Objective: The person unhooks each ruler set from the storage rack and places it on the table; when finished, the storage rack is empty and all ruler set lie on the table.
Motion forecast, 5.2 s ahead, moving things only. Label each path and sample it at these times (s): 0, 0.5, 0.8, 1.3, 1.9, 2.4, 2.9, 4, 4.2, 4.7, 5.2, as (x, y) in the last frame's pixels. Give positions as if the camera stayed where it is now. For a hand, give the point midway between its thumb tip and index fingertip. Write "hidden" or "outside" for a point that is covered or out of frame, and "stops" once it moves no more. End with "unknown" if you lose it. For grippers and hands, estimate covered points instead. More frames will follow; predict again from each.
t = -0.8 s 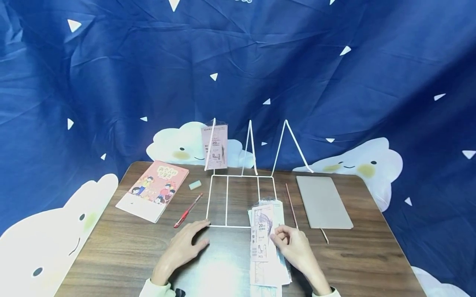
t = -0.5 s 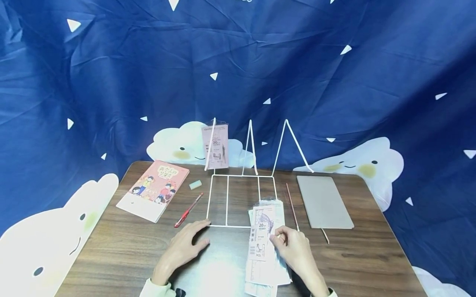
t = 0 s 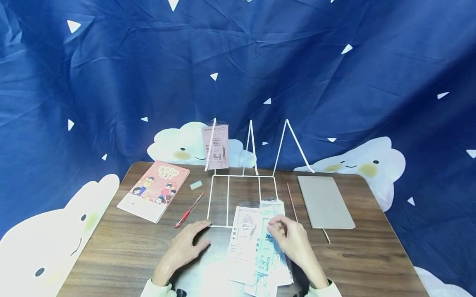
pink ruler set packet: (216, 146) (216, 146) (216, 146) (217, 147) (216, 148) (215, 156) (215, 164) (213, 177) (213, 180) (214, 191) (215, 203)
right hand: (274, 225) (248, 188) (238, 167) (233, 150) (229, 151) (230, 158) (230, 166) (231, 178) (231, 181) (233, 192) (236, 204)

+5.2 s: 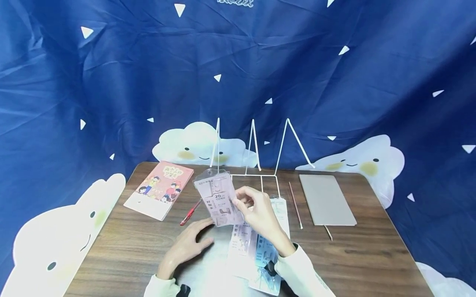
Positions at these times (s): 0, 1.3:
pink ruler set packet: (219, 198) (252, 225)
right hand: (239, 199) (268, 234)

